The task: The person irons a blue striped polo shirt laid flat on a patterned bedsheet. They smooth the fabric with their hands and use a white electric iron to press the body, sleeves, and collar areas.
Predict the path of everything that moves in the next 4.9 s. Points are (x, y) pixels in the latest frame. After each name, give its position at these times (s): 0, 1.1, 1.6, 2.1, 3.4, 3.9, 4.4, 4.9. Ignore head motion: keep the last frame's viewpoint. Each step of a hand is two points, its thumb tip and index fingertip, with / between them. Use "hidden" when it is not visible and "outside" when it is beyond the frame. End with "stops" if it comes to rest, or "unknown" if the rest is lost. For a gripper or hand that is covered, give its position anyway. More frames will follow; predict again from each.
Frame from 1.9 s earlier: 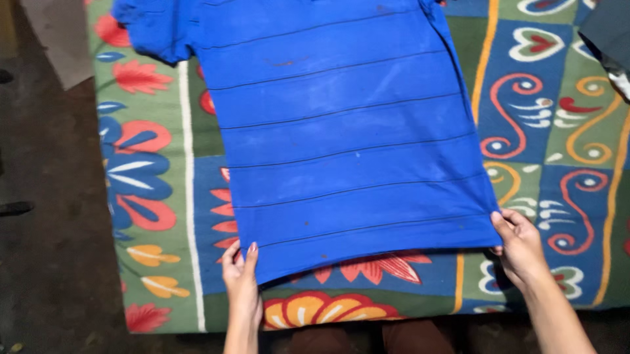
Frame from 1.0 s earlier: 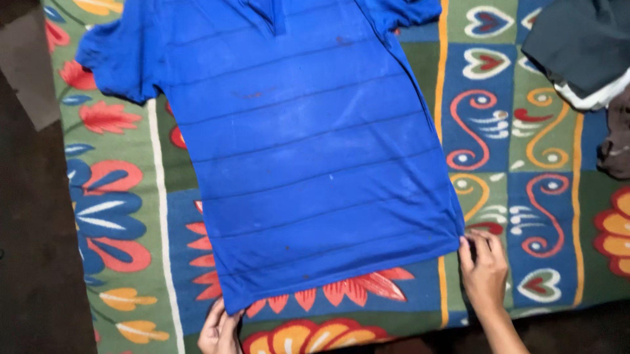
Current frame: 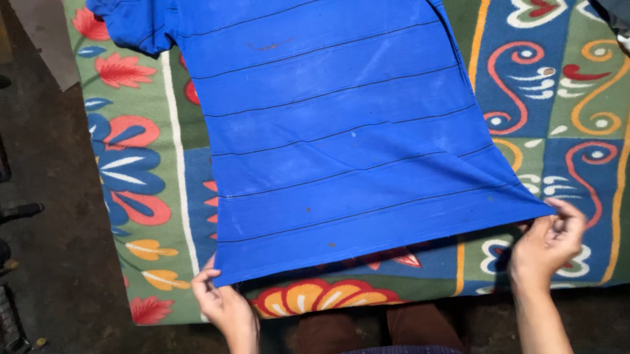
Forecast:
blue striped polo shirt: (327, 81) (323, 84) (323, 77) (322, 82) (322, 82) (322, 82) (322, 82) (331, 93)
left hand: (222, 273)/(216, 272) (244, 261)/(229, 263) (236, 235)/(211, 232) (260, 155)/(223, 127) (203, 29)/outside (265, 168)/(240, 137) (311, 232)/(298, 201) (243, 261)/(229, 260)
right hand: (544, 212)/(547, 209) (494, 209)/(501, 205) (479, 139)/(494, 137) (451, 115)/(496, 85) outside (385, 151)/(409, 117) (347, 223)/(365, 187) (479, 227)/(498, 217)

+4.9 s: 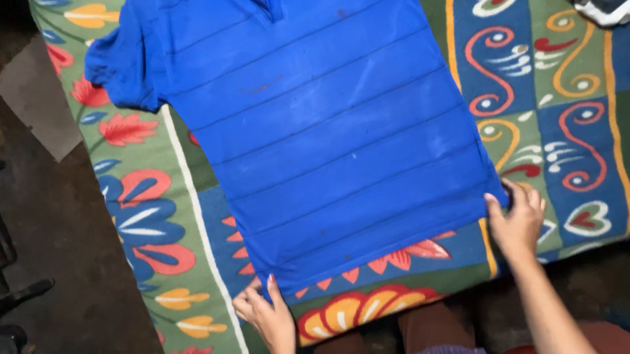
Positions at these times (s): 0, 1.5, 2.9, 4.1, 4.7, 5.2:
left hand: (271, 283)/(258, 286) (298, 288)/(281, 276) (267, 303)/(260, 300) (272, 269)/(236, 255) (312, 152)/(278, 127) (387, 76)/(354, 46)
right hand: (489, 200)/(505, 187) (474, 220)/(481, 207) (519, 213)/(517, 208) (440, 194)/(461, 153) (399, 109)/(409, 58) (437, 91)/(461, 43)

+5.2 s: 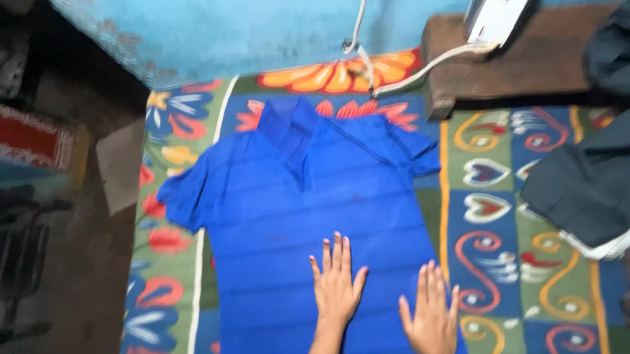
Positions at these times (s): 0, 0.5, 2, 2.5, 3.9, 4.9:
white electric iron: (497, 15) (497, 15) (322, 299) (309, 285) (236, 308) (229, 317)
left hand: (360, 273)/(339, 242) (354, 271)/(336, 246) outside/(237, 338) outside/(244, 338) outside outside
right hand: (401, 299)/(427, 268) (439, 173)/(460, 147) (331, 336)/(346, 316) (281, 279)/(294, 287) (208, 297)/(216, 304) (201, 305)/(215, 306)

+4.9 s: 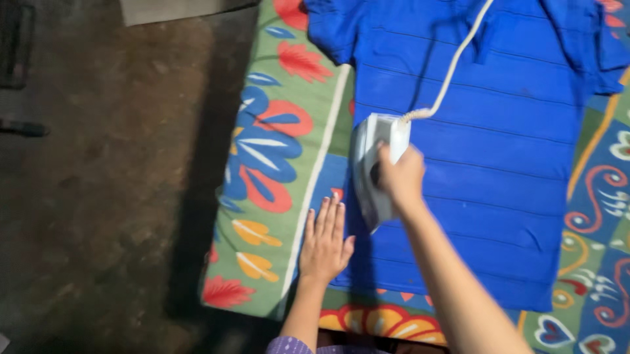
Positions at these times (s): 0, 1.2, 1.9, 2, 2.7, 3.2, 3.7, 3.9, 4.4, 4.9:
white electric iron: (380, 167) (491, 223) (550, 244) (562, 239) (563, 199) (546, 210) (510, 159) (518, 154) (559, 138) (562, 169)
left hand: (352, 236)/(340, 201) (349, 234)/(349, 203) (354, 238)/(354, 208) (355, 240)/(355, 211) (440, 219)/(430, 186) (440, 215)/(432, 182) stops
right hand: (383, 144)/(386, 150) (505, 205)/(504, 213) (567, 226)/(563, 233) (580, 223)/(574, 230) (576, 178)/(575, 183) (553, 194)/(550, 198) (518, 140)/(519, 145) (530, 134)/(530, 135) (576, 110)/(577, 115) (575, 147)/(574, 153)

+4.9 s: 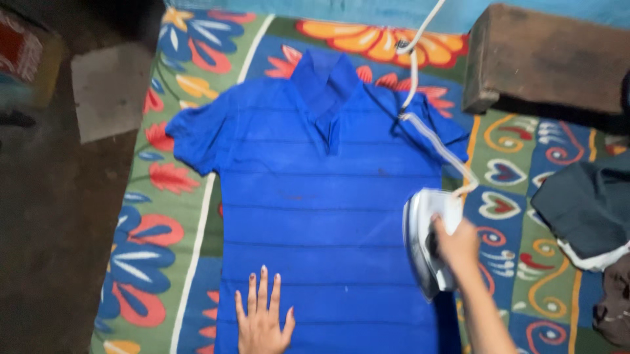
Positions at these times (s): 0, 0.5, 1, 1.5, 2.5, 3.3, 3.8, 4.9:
blue striped polo shirt: (333, 232) (333, 232) (333, 232) (333, 232) (314, 227) (326, 227) (311, 215) (311, 215)
white electric iron: (432, 239) (391, 180) (348, 220) (289, 204) (254, 140) (258, 129) (254, 121) (254, 117)
left hand: (291, 308)/(276, 275) (293, 307)/(278, 273) (285, 306)/(268, 271) (271, 291)/(251, 261) (150, 106)/(130, 96) (223, 86)/(213, 81) (209, 144)/(200, 117) (201, 219)/(195, 187)
right hand: (434, 216)/(443, 221) (389, 155)/(402, 162) (344, 197)/(353, 196) (283, 176)/(297, 185) (247, 107)/(267, 119) (251, 94)/(274, 110) (244, 88)/(264, 96) (246, 87)/(263, 101)

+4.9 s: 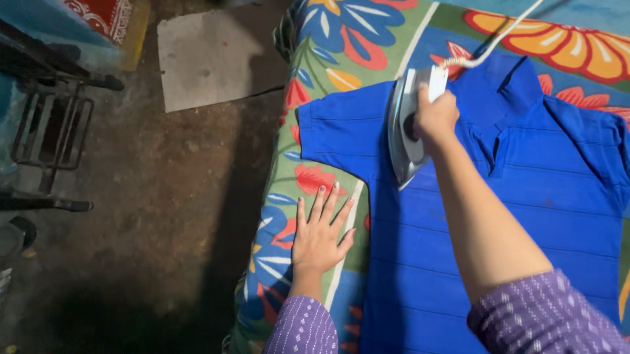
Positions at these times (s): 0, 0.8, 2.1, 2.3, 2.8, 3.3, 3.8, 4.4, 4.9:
white electric iron: (414, 124) (411, 132) (410, 135) (407, 143) (407, 174) (419, 227) (426, 214) (394, 284) (365, 328)
left hand: (352, 231)/(351, 197) (351, 231)/(348, 193) (347, 225)/(345, 190) (349, 222)/(346, 188) (344, 224)/(342, 190) (340, 222)/(340, 188) (338, 225)/(338, 192) (345, 328)/(336, 311) outside
right hand: (419, 91)/(426, 107) (430, 99)/(442, 111) (419, 100)/(434, 110) (414, 106)/(430, 114) (407, 142)/(423, 147) (427, 207)/(445, 206) (435, 189)/(449, 195) (403, 266)/(413, 271) (374, 306)/(387, 311)

